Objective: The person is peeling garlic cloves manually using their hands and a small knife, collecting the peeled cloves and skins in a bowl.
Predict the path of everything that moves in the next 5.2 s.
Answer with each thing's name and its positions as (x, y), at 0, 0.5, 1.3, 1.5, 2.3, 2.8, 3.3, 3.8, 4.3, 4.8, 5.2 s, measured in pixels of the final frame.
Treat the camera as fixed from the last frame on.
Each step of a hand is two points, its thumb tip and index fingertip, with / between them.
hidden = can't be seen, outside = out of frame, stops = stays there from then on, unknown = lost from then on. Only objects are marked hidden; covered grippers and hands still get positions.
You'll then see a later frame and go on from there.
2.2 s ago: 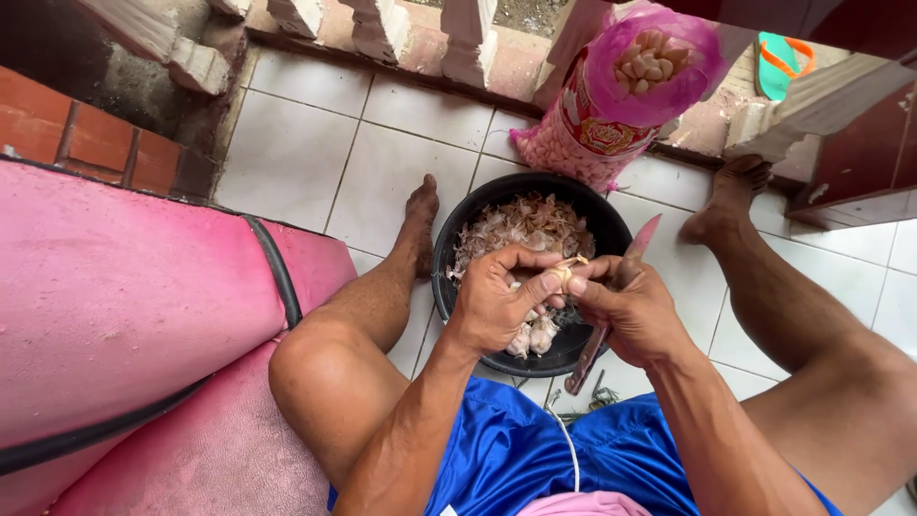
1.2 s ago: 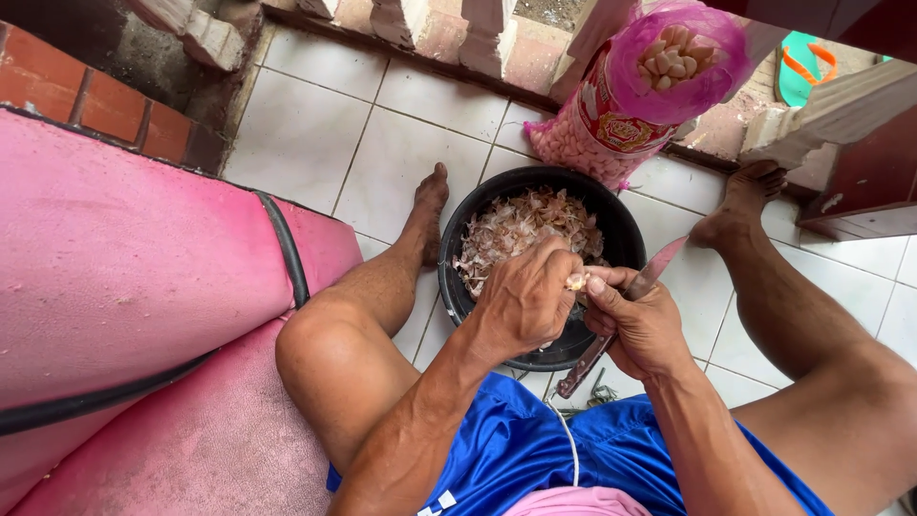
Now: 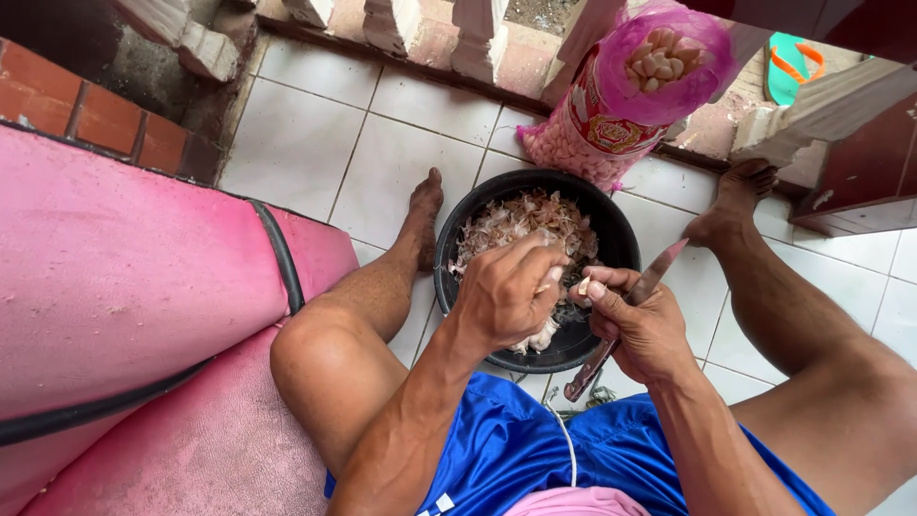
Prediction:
small knife: (625, 318) (616, 313) (615, 319) (617, 319) (628, 314) (632, 313) (693, 179) (607, 299) (612, 317) (616, 316) (623, 286)
garlic piece: (585, 287) (581, 277) (572, 284) (578, 285) (582, 293) (591, 283) (698, 119) hidden hidden hidden hidden
garlic piece: hidden hidden hidden hidden hidden hidden hidden (558, 264) (569, 287) (582, 275) (565, 269)
left hand: (564, 273)/(565, 266) (564, 266)/(570, 261) (566, 273)/(563, 279) (560, 268)/(573, 258) (573, 291)/(566, 299) (543, 264)/(544, 265) (527, 266)/(525, 260) (560, 251)/(554, 244) (573, 268)/(576, 261) (584, 287)/(577, 268) (576, 284)/(564, 275)
right hand: (586, 283)/(586, 272) (582, 280)/(584, 266) (575, 283)/(576, 271) (582, 286)/(582, 277) (585, 296)/(585, 279) (592, 286)/(593, 270) (668, 112)/(667, 110) (565, 268)/(563, 257) (581, 291)/(584, 281) (589, 283)/(596, 273) (582, 271)/(578, 267)

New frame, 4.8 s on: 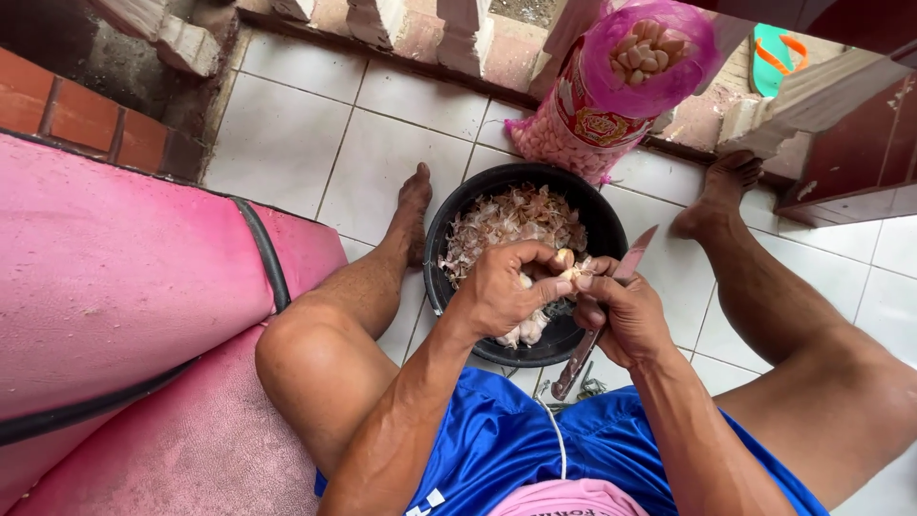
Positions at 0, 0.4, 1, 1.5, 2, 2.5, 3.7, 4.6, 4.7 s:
small knife: (603, 310) (609, 280) (599, 297) (621, 294) (652, 285) (624, 277) (611, 303) (604, 324) (601, 325)
garlic piece: (569, 269) (552, 264) (560, 254) (543, 249) (617, 220) (583, 244) (604, 265) (573, 284) (572, 283)
left hand: (571, 282)/(564, 263) (563, 279)/(551, 270) (545, 250)/(555, 234) (537, 241)/(554, 232) (620, 216)/(623, 203) (578, 238)/(589, 221) (619, 281)/(615, 260) (569, 277)/(568, 286) (567, 275)/(564, 282)
right hand: (577, 277)/(583, 267) (569, 265)/(565, 261) (581, 254)/(574, 260) (604, 251)/(598, 254) (634, 252)/(627, 248) (597, 242)/(583, 253) (608, 250)/(602, 256) (573, 291)/(577, 274) (571, 292)/(574, 271)

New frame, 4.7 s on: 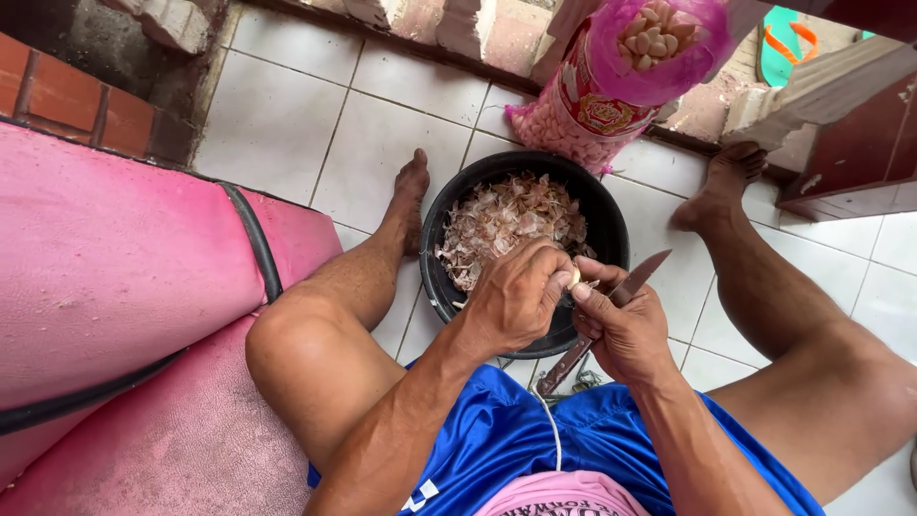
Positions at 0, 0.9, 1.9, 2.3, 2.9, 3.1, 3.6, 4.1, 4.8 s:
left hand: (570, 268)/(568, 276) (563, 274)/(563, 280) (575, 276)/(569, 279) (562, 272)/(561, 278) (568, 281)/(570, 274) (568, 283)/(566, 287) (569, 279)/(567, 285) (579, 286)/(576, 284) (565, 272)/(564, 277)

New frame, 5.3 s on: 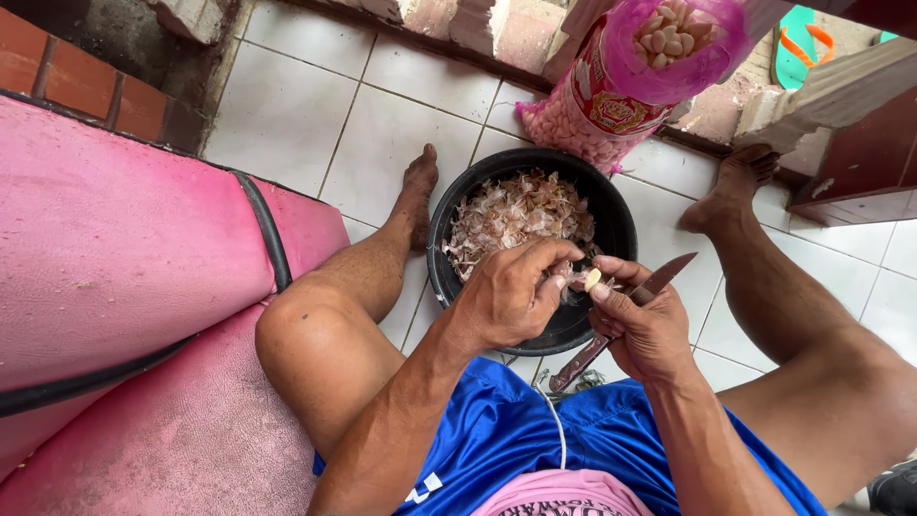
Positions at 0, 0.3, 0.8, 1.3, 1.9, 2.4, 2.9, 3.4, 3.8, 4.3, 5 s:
small knife: (622, 318) (618, 316) (629, 311) (671, 229) (596, 287) (612, 292) (618, 281) (647, 285) (635, 291) (586, 286) (603, 322)
garlic piece: (592, 280) (589, 275) (599, 271) (648, 183) hidden hidden hidden hidden hidden hidden hidden
garlic piece: hidden hidden hidden hidden (558, 267) (554, 258) (576, 263) (564, 263) (562, 270) (562, 268) (582, 273)
left hand: (564, 276)/(579, 265) (580, 278)/(582, 280) (546, 255)/(548, 257) (530, 246)/(531, 231) (534, 274)/(557, 239) (552, 253)/(560, 241) (569, 254)/(572, 247) (545, 253)/(555, 248) (581, 273)/(581, 256) (577, 266)/(573, 252) (588, 281)/(584, 272)
right hand: (589, 289)/(595, 263) (584, 287)/(590, 265) (600, 277)/(605, 261) (650, 187)/(650, 184) (586, 223)/(574, 248) (579, 263)/(574, 257) (566, 269)/(575, 248) (593, 275)/(606, 253) (592, 273)/(594, 258) (594, 296)/(585, 257) (597, 293)/(592, 282)

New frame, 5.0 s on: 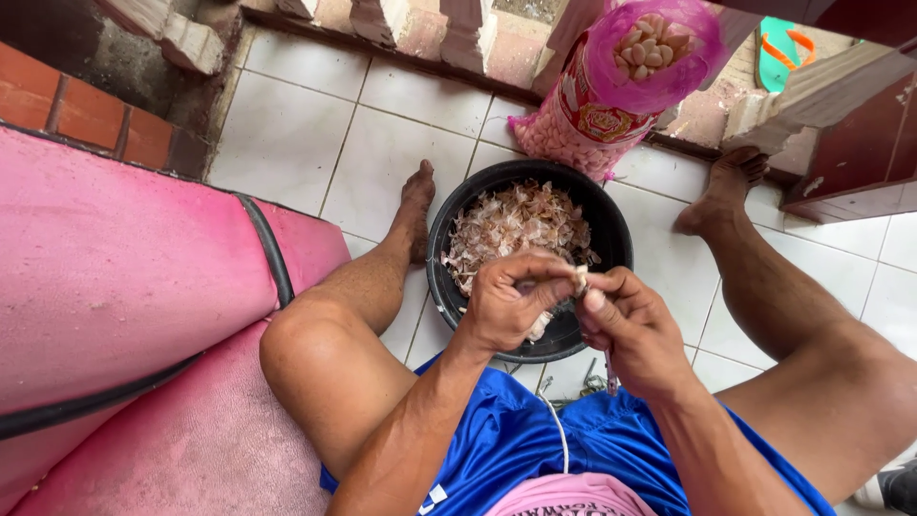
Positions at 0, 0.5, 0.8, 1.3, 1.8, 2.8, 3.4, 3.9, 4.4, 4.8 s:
small knife: (598, 325) (597, 318) (606, 312) (617, 300) (611, 289) (620, 294) (629, 300) (629, 292) (643, 273) (682, 199)
garlic piece: (573, 278) (566, 273) (566, 269) (572, 264) (579, 240) (570, 256) (579, 274) (582, 257) (607, 249) hidden
left hand: (578, 285)/(574, 277) (573, 279)/(572, 271) (574, 279)/(569, 268) (584, 281)/(577, 282) (587, 258)/(580, 264) (562, 241)/(561, 260) (578, 261)/(575, 281) (578, 258)/(576, 273) (515, 251)/(525, 243) (496, 249)/(492, 247)
right hand: (590, 297)/(585, 287) (593, 289)/(591, 279) (605, 281)/(596, 265) (576, 270)/(578, 258) (585, 250)/(588, 251) (580, 274)/(579, 256) (588, 287)/(588, 277) (591, 273)/(591, 258) (611, 249)/(612, 238) (654, 158)/(661, 159)

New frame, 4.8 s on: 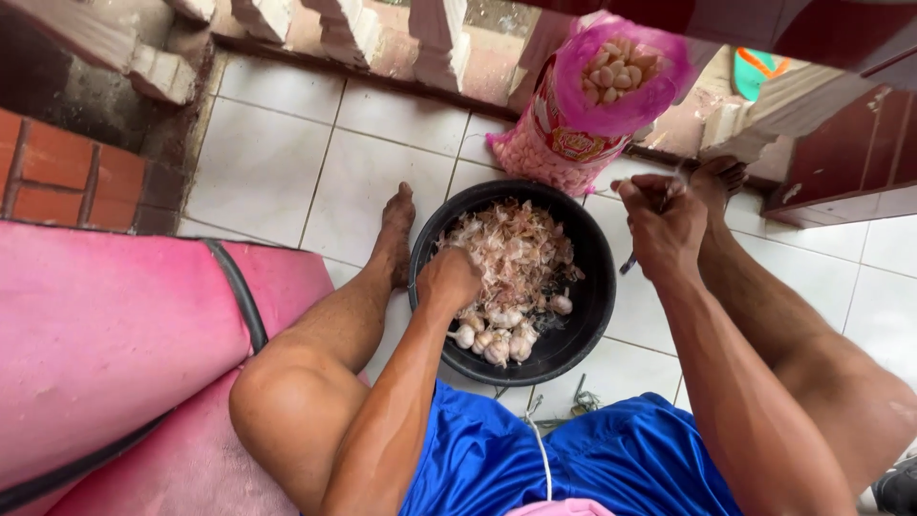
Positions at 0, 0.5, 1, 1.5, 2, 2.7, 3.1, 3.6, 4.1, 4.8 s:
small knife: (655, 219) (618, 276) (569, 332) (566, 339) (568, 336) (587, 339) (595, 328) stops
garlic piece: hidden (498, 254) (533, 283) (543, 297) (558, 314) (562, 292) (552, 315) (554, 306) (553, 301) (549, 300)
left hand: (476, 269)/(473, 266) (504, 267)/(503, 233) (532, 286)/(530, 266) (544, 297)/(541, 280) (559, 323)/(550, 317) (542, 301)/(545, 285) (551, 340)/(547, 300) (544, 322)/(540, 296) (532, 307)/(538, 285) (534, 287)/(538, 302)
right hand: (626, 179)/(633, 179) (603, 208)/(593, 212) (556, 306)/(549, 269) (560, 320)/(548, 286) (568, 324)/(564, 318) (566, 294)/(574, 305) (578, 284)/(580, 291) (559, 302)/(570, 307) (553, 317)/(570, 303) (555, 309)/(565, 299)

